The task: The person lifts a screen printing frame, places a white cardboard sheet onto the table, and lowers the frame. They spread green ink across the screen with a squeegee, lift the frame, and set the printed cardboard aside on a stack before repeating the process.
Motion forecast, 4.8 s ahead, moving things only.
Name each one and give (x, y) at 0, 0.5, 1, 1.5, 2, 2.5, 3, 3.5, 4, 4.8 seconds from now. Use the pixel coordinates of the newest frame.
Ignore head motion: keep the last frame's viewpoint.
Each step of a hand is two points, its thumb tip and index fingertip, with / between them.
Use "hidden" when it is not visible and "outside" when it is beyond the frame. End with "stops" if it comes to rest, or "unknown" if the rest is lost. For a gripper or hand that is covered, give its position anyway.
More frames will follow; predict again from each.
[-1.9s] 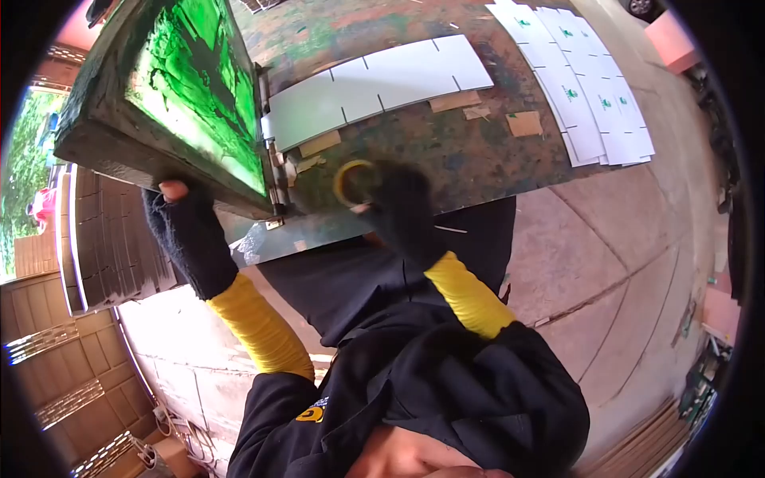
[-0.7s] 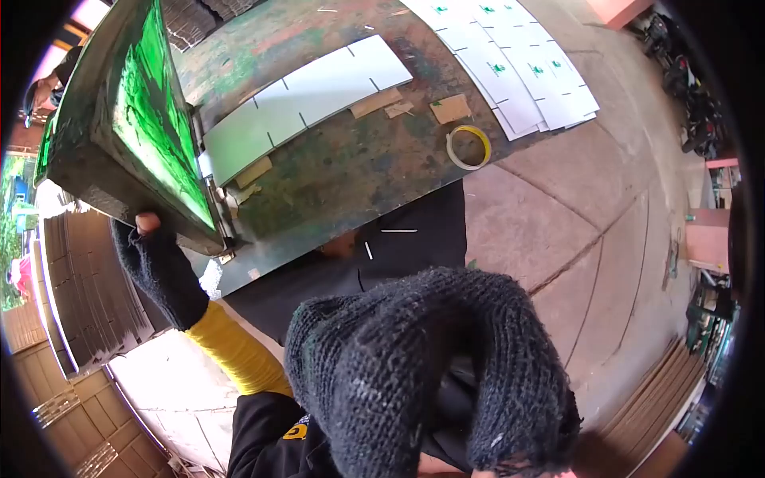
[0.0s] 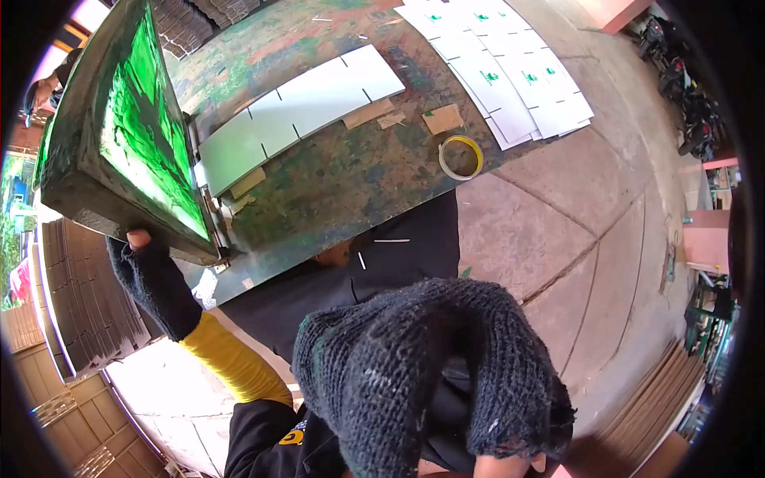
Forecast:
wooden screen printing frame: (129, 131) (123, 143) (113, 187) (105, 172) (134, 167) (197, 111) (269, 123) (279, 131) (266, 145) (261, 148)
yellow tape roll: (460, 158) (460, 158) (417, 174) (212, 299) (193, 299) stops
left hand: (131, 233)/(125, 209) (129, 245)/(122, 234) (120, 234)/(114, 211) (140, 225)/(120, 197) (141, 217)/(125, 200) (206, 192)/(181, 174) (348, 170)/(319, 147) (359, 143)/(341, 152) (347, 138)/(341, 152) (348, 145)/(340, 156)
right hand: (334, 407)/(339, 368) (384, 213)/(401, 176) (420, 194)/(426, 180) (226, 320)/(218, 309) (312, 182)/(318, 165) (404, 103)/(397, 90) (406, 100)/(398, 85) (411, 98)/(399, 85) (372, 59)/(372, 45) (206, 121)/(209, 86)

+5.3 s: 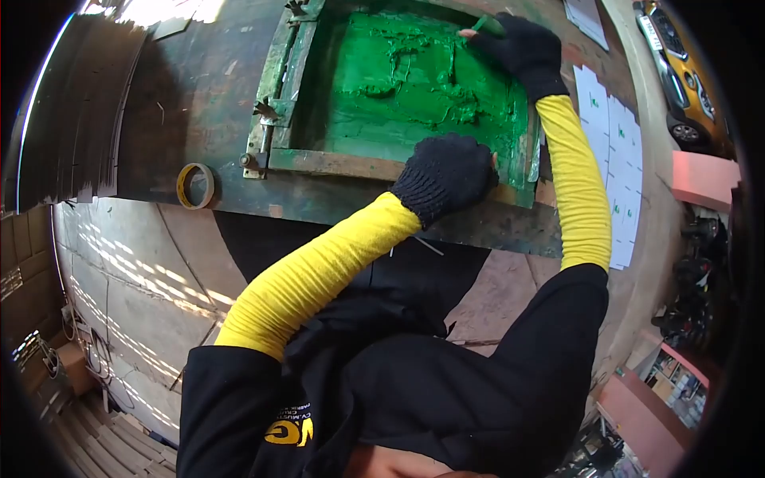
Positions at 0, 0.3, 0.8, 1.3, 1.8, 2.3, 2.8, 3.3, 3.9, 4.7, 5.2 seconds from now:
wooden screen printing frame: (409, 93) (412, 94) (410, 92) (402, 91) (394, 97) (391, 86) (398, 72) (420, 84) (565, 93) (551, 55) (549, 38)
green ink-covered squeegee: (490, 38) (492, 58) (504, 41) (339, 1) (312, 47) outside (372, 0) outside stops
white slotted cardboard sheet: hidden hidden hidden hidden hidden hidden hidden hidden (484, 72) (453, 70) (589, 88)
left hand: (488, 171)/(469, 170) (492, 162)/(470, 165) (491, 164)/(470, 168) (488, 173)/(472, 167) (497, 161)/(487, 158) (485, 171)/(470, 173) (484, 166)/(471, 167) (494, 210)/(493, 175) (513, 210)/(502, 165) (487, 182)/(458, 99) (494, 176)/(440, 90)
right hand: (469, 35)/(498, 27) (470, 61)/(504, 52) (496, 31)/(513, 33) (317, 12)/outside (305, 63)/(340, 38) outside outside (561, 15)/(562, 21) (483, 120)/(497, 45) (487, 126)/(485, 37) (594, 164)/(640, 143)

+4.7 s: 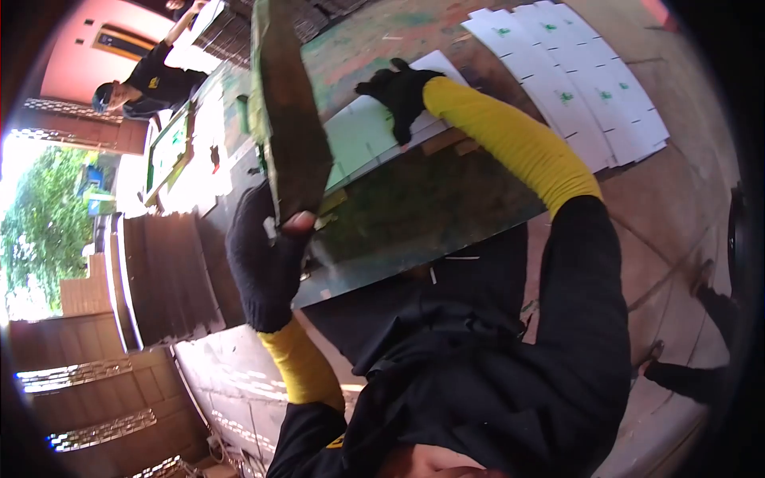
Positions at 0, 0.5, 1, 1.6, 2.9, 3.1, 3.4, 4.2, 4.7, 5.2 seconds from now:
wooden screen printing frame: (287, 119) (270, 122) (290, 115) (341, 144) (335, 164) (335, 167) (338, 170) stops
green ink-covered squeegee: (244, 114) (244, 114) (244, 114) (244, 114) (285, 128) (275, 137) (276, 127) (326, 123) (314, 117) (246, 176)
white slotted cardboard sheet: (377, 123) (461, 30) (552, 74) stops
white slotted cardboard sheet: hidden (381, 129) (381, 129) (433, 94) hidden hidden hidden hidden hidden hidden
left hand: (311, 213)/(277, 188) (289, 214)/(268, 192) (322, 206)/(282, 183) (419, 195)/(394, 175) (435, 191)/(421, 179) (442, 192)/(427, 174) (442, 190)/(420, 182) (441, 186)/(419, 183) (442, 184)/(419, 182) (440, 189)/(425, 179)
right hand: (413, 143)/(363, 86) (516, 83)/(528, 17) (551, 86)/(584, 54) (475, 124)/(469, 106) (287, 125)/(286, 90) (279, 141)/(281, 105) (293, 130)/(301, 94) (358, 117)/(368, 94) (333, 99)/(365, 80) (261, 177)/(268, 150)

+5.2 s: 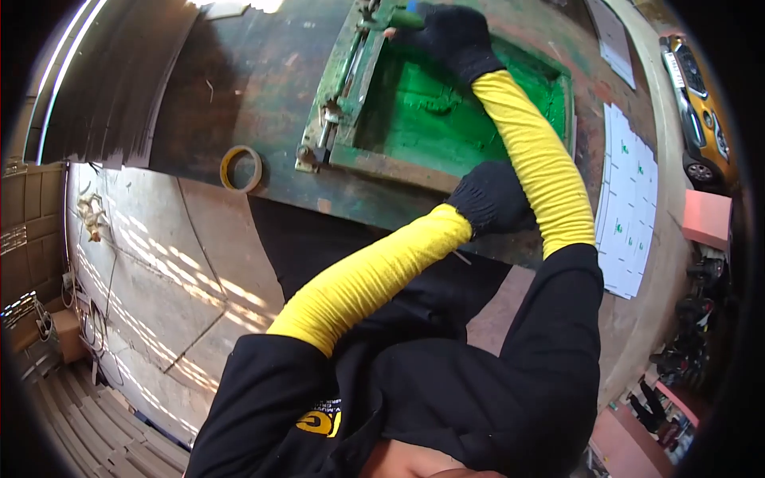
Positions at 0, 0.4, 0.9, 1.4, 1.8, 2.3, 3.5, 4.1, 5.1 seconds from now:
wooden screen printing frame: (454, 110) (453, 113) (447, 105) (449, 102) (507, 108) (627, 113) (629, 115) (580, 145) (481, 114)
green ink-covered squeegee: (412, 26) (398, 77) (452, 15) (471, 9) stops
white slotted cardboard sheet: hidden hidden hidden hidden hidden (502, 111) (618, 122) (621, 196) (621, 196)
left hand: (534, 216)/(523, 192) (535, 207)/(527, 181) (539, 216)/(518, 193) (526, 229)/(523, 200) (558, 239)/(554, 205) (572, 204)/(554, 170) (568, 201)/(555, 168) (559, 232)/(561, 214) (537, 233)/(524, 198)
right hand: (384, 34)/(416, 19) (377, 93)/(416, 69) (440, 4)/(473, 9) outside (615, 99)/(615, 96) (517, 169)/(529, 79) (620, 200)/(665, 173) (640, 226)/(672, 235) (586, 151)/(585, 142)

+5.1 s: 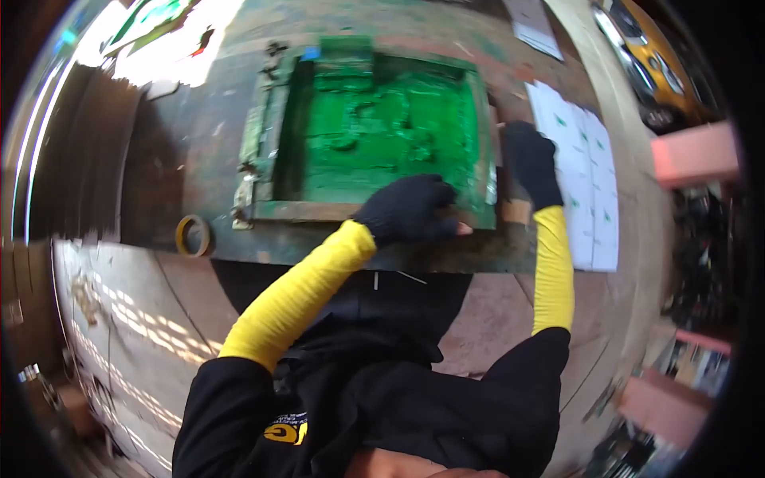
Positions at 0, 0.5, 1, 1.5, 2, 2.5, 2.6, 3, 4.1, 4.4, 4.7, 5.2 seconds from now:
wooden screen printing frame: (377, 137) (359, 128) (363, 134) (363, 139) (364, 138) (356, 136) (357, 138) (359, 136) (368, 126) (420, 113) (451, 92) (440, 86)
green ink-covered squeegee: (345, 62) (336, 62) (343, 63) (424, 83) (433, 104) (285, 77) (281, 85) (270, 133) (327, 29) stops
left hand: (462, 235)/(443, 205) (455, 226)/(446, 195) (458, 229)/(446, 198) (458, 233)/(440, 201) (458, 228)/(441, 199) (456, 223)/(446, 198) (455, 219)/(446, 195) (454, 224)/(447, 195) (471, 235)/(455, 205) (456, 228)/(425, 198) (407, 202)/(366, 175) (395, 196)/(358, 158)
right hand: (507, 137)/(505, 129) (323, 56)/(346, 21) (323, 83)/(352, 52) (407, 89)/(442, 75) (419, 97)/(449, 93) (276, 92)/(305, 60) (277, 97)/(307, 66) (277, 145)/(306, 109) (518, 52)/(514, 55) (441, 139)/(456, 92) (398, 170)/(383, 89) (399, 157)/(381, 78)

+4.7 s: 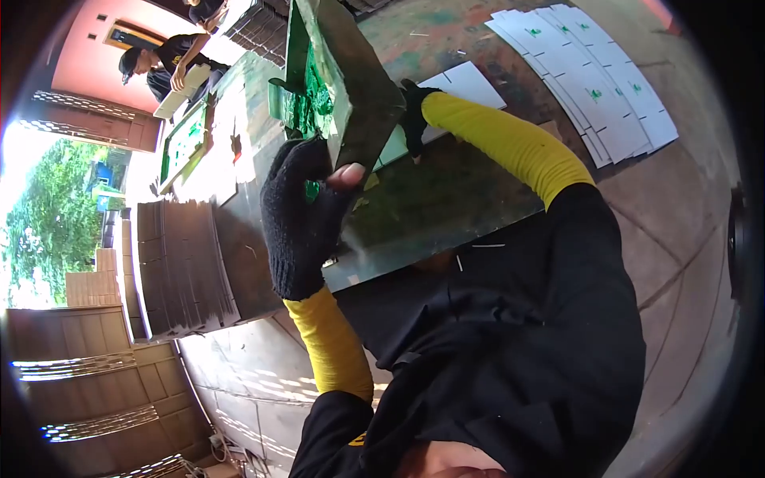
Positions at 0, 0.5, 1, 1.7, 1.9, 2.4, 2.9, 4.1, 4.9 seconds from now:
wooden screen printing frame: (335, 90) (333, 91) (327, 96) (363, 78) (360, 79) (350, 86) (346, 86) (338, 90) (341, 91)
white slotted cardboard sheet: (412, 119) (409, 118) (453, 32) (573, 79) stops
white slotted cardboard sheet: hidden hidden (443, 93) (443, 93) (443, 93) (421, 108) (422, 112) (409, 115) (410, 116)
left hand: (363, 170)/(326, 170) (354, 171)/(321, 164) (343, 170)/(314, 161) (386, 166)/(350, 150) (382, 165)/(344, 146) (364, 169)/(327, 153) (355, 166)/(318, 155) (345, 169)/(319, 145) (346, 171)/(319, 146)
right hand: (422, 160)/(374, 107) (416, 150)/(367, 100) (491, 76)/(469, 16) (574, 63)/(591, 29) (505, 88)/(508, 62) (491, 95)/(498, 83) (452, 118)/(435, 65) (452, 135)/(404, 85) (452, 136)/(407, 87)

